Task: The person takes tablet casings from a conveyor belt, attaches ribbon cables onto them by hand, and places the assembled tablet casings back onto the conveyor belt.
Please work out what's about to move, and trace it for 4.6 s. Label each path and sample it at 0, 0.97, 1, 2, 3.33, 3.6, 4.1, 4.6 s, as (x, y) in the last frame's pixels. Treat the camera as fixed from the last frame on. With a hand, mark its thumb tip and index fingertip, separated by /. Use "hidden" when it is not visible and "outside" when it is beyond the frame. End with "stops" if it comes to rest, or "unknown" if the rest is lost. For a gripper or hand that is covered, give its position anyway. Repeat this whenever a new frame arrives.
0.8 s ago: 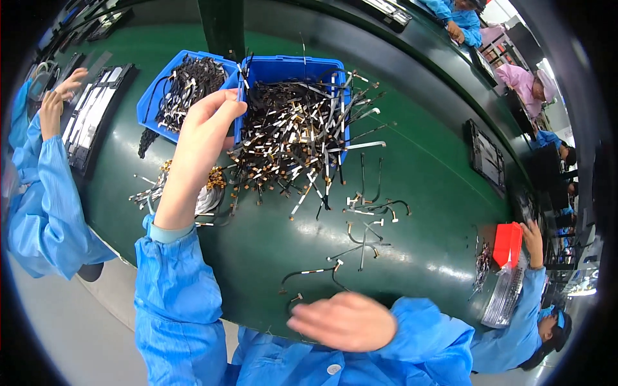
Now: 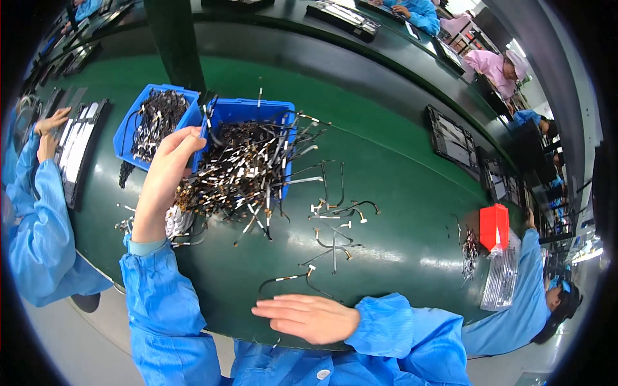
black ribbon cable: (292, 277) (383, 290) (386, 292) (406, 289) hidden hidden (393, 318) (412, 291)
black tablet casing with silver panels: (454, 141) (454, 141) (454, 141) (454, 141) (427, 128) (415, 132) (404, 247) (413, 250)
left hand: (200, 134)/(201, 130) (265, 222)/(275, 209) (310, 262)/(324, 246) (412, 306)/(411, 298) (412, 118)/(408, 120) (425, 131)/(427, 136) (407, 336)/(407, 334) (423, 307)/(416, 308)
right hand: (283, 330)/(268, 320) (394, 275)/(394, 272) (396, 280)/(397, 277) (421, 306)/(435, 295) (444, 153)/(452, 150) (442, 141)/(448, 140) (444, 206)/(440, 187) (430, 286)/(427, 276)

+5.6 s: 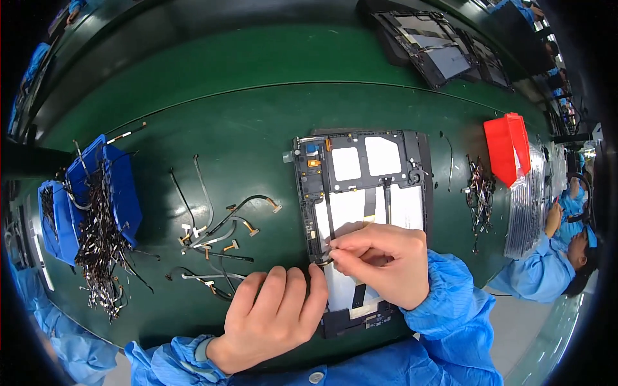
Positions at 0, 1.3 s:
black ribbon cable: (325, 259) (333, 232)
left hand: (306, 289)/(305, 275) (351, 291)/(328, 285)
right hand: (337, 256)/(337, 244) (338, 216)/(339, 204)

